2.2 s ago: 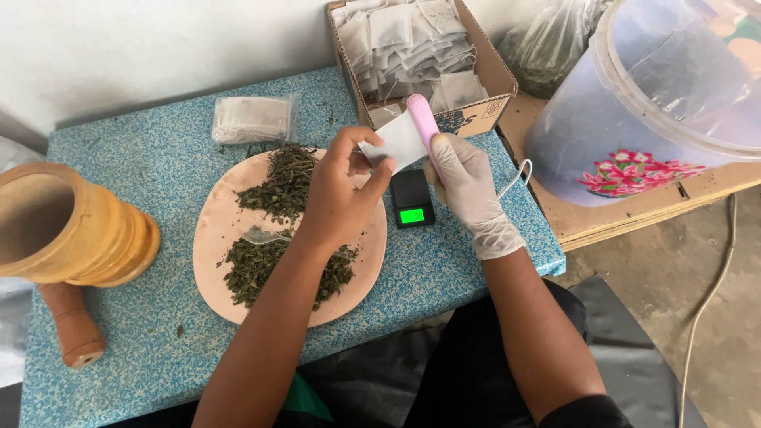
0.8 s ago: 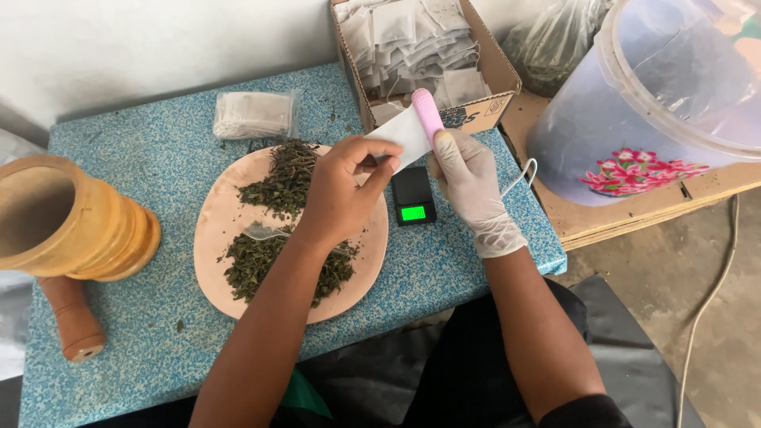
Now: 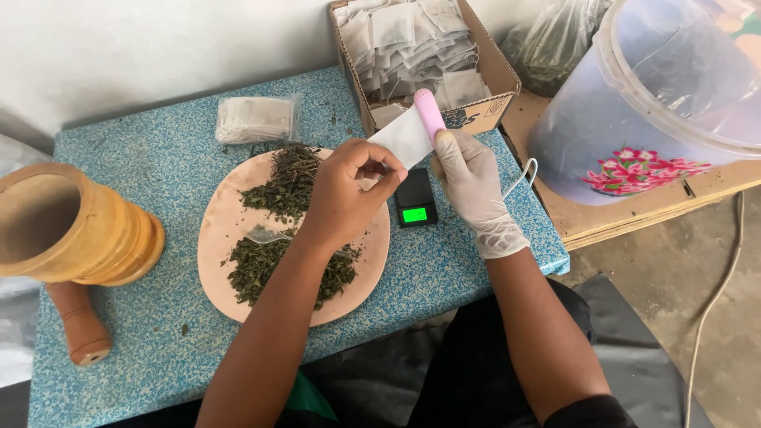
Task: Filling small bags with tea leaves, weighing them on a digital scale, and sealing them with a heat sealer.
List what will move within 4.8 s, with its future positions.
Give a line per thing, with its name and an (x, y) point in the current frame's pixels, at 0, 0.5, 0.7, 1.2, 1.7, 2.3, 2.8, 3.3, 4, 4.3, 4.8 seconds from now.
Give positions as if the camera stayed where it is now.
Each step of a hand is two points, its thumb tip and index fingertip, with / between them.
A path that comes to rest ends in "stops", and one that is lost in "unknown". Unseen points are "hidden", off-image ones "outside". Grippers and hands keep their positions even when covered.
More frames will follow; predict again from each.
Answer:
pink heat sealer: (438, 134) (436, 138) (431, 142) (432, 141) (432, 142) (426, 145) (439, 137) (428, 143) stops
white tea bag: (403, 139) (397, 145) (393, 149) (393, 148) (394, 147) (390, 152) (402, 144) (395, 148) stops
left hand: (398, 171)/(398, 166) (395, 166)/(378, 120) (391, 171)/(378, 118) (392, 171)/(379, 119) (393, 167)/(378, 119) (396, 167)/(388, 132) (396, 168)/(390, 146) (399, 167)/(391, 137) (400, 167)/(388, 127) (399, 166)/(385, 125) (398, 166)/(384, 121)
right hand: (442, 130)/(433, 159) (441, 132)/(433, 165) (435, 135)/(429, 169) (436, 134)/(433, 175) (437, 136)/(429, 167) (431, 140)/(422, 170) (445, 132)/(433, 163) (434, 135)/(426, 169) stops

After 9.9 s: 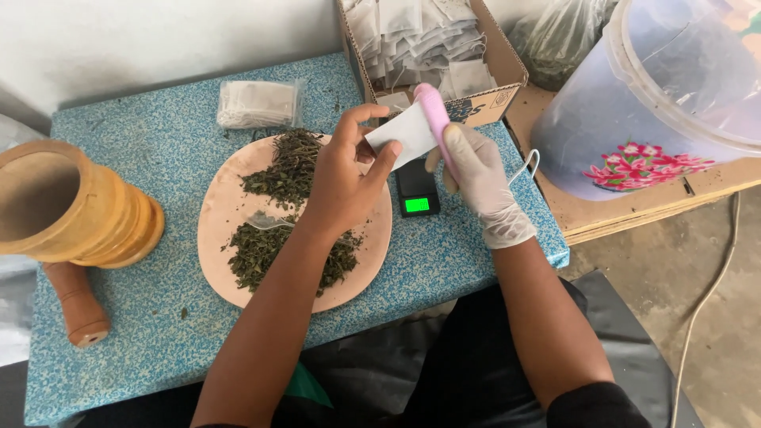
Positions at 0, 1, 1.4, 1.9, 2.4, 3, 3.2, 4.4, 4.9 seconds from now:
pink heat sealer: (441, 131) (482, 162) stops
white tea bag: (402, 136) (392, 117) (358, 112) (292, 69) (293, 64) outside stops
plastic pack of empty tea bags: (258, 105) (258, 105) (258, 105) (258, 105) (258, 105) (258, 105) (242, 101) (219, 90) (235, 100)
left hand: (394, 146)/(383, 112) (386, 134)/(387, 118) (362, 140)/(361, 112) (322, 106)/(318, 63) (318, 117)/(311, 88) (276, 113)/(266, 74) (253, 120)/(244, 84) (264, 138)/(220, 77) (254, 131)/(228, 78)
right hand: (451, 124)/(433, 156) (417, 152)/(422, 132) (380, 140)/(392, 117) (324, 68)/(318, 62) (323, 91)/(323, 87) (287, 103)/(282, 73) (278, 111)/(278, 87) (256, 94)/(246, 66) (267, 107)/(274, 92)

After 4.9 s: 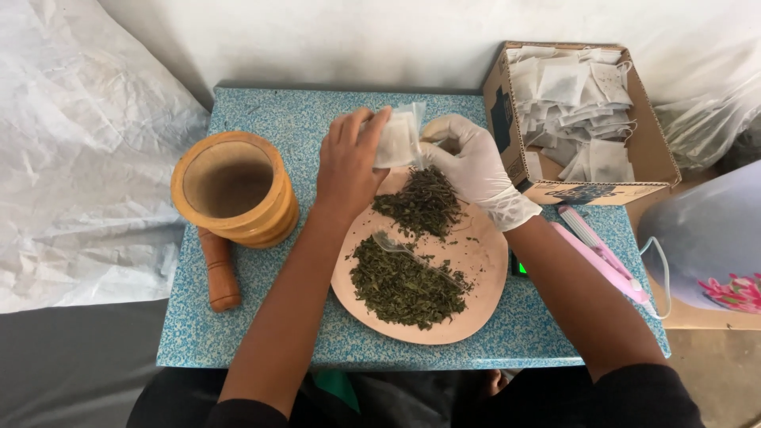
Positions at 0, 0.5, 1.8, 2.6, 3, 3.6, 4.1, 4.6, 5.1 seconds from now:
plastic pack of empty tea bags: (396, 138) (414, 144) (425, 133) (420, 202) stops
white tea bag: hidden hidden (461, 119) (397, 177) (396, 190) (387, 204) (388, 206) (394, 207) (396, 205)
clear plastic spoon: (415, 257) (415, 257) (415, 257) (438, 287) (441, 294) (455, 322) (485, 323) (500, 303) (501, 310)
left hand: (386, 158)/(386, 110) (393, 156)/(400, 119) (434, 158)/(412, 120) (391, 170)/(388, 163) (394, 182)/(388, 176) (396, 200)/(395, 188) (397, 205)/(393, 193) (396, 206)/(396, 205) (392, 207)/(392, 208)
right hand: (412, 145)/(422, 132) (406, 149)/(418, 143) (482, 123)/(475, 124) (428, 239)/(439, 230) (436, 254)/(445, 251) (447, 252)/(441, 241) (472, 223)/(471, 219) (511, 209)/(510, 203) (503, 212)/(506, 204)

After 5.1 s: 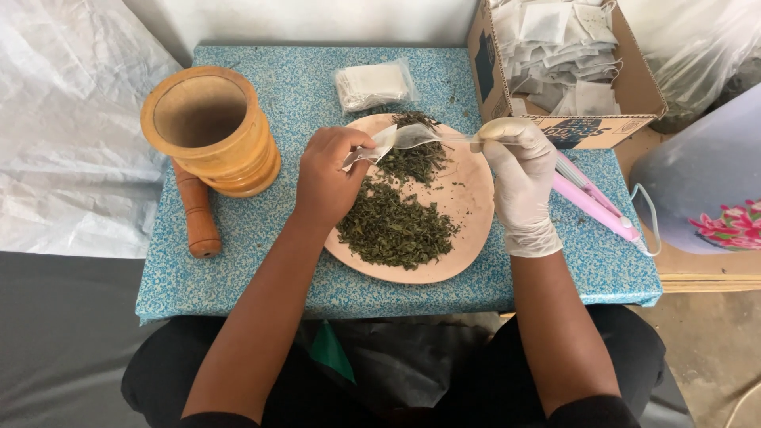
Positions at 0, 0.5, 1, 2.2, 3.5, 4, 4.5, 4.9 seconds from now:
white tea bag: (373, 145) (370, 145) (370, 145) (389, 170) (391, 168) (382, 164) (373, 150) (361, 143)
clear plastic spoon: (445, 138) (443, 140) (444, 140) (409, 170) (426, 163) (421, 155) (440, 127) (427, 177)
left hand: (370, 150)/(369, 146) (370, 151)/(367, 143) (369, 150)/(366, 144) (409, 165)/(406, 144) (398, 191)/(396, 152) (389, 188)/(392, 134) (383, 172)/(380, 119) (373, 165)/(366, 117)
right hand: (480, 142)/(483, 133) (486, 143)/(486, 134) (485, 143)/(487, 135) (416, 174)/(406, 164) (442, 168)/(429, 163) (449, 156)/(436, 150) (480, 113)/(465, 116) (448, 162)/(442, 162)

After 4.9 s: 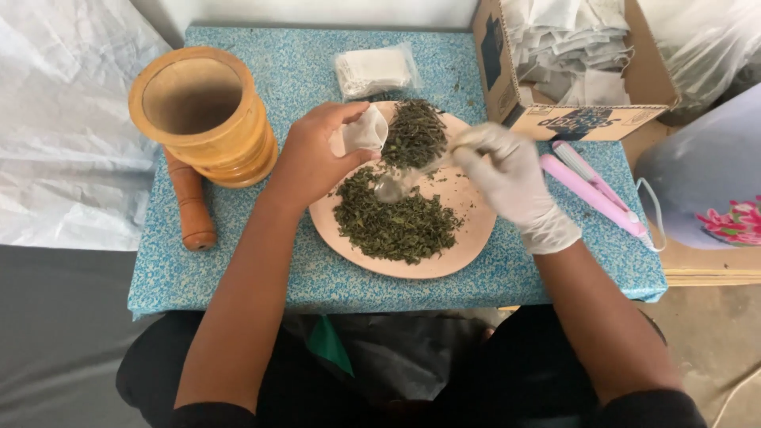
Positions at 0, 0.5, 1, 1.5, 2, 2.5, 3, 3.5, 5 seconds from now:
white tea bag: (363, 132) (382, 146) (386, 157) (384, 153) (384, 153) (381, 155) (379, 157) (384, 155) (392, 155)
clear plastic spoon: (430, 168) (451, 174) (433, 178) (437, 176) (451, 169) (464, 148) (463, 143) (448, 148) (448, 155)
left hand: (375, 155)/(368, 104) (398, 177)/(386, 118) (399, 187)/(391, 129) (397, 180)/(387, 123) (397, 180)/(387, 127) (396, 180)/(387, 125) (397, 180)/(393, 127) (399, 175)/(400, 123) (396, 174)/(402, 125)
right hand: (454, 152)/(448, 153) (494, 143)/(485, 145) (455, 156)/(452, 155) (462, 153)/(459, 148) (467, 148)/(467, 144) (513, 127)/(510, 127) (502, 128)/(501, 125) (466, 140)/(470, 143) (463, 155)/(471, 150)

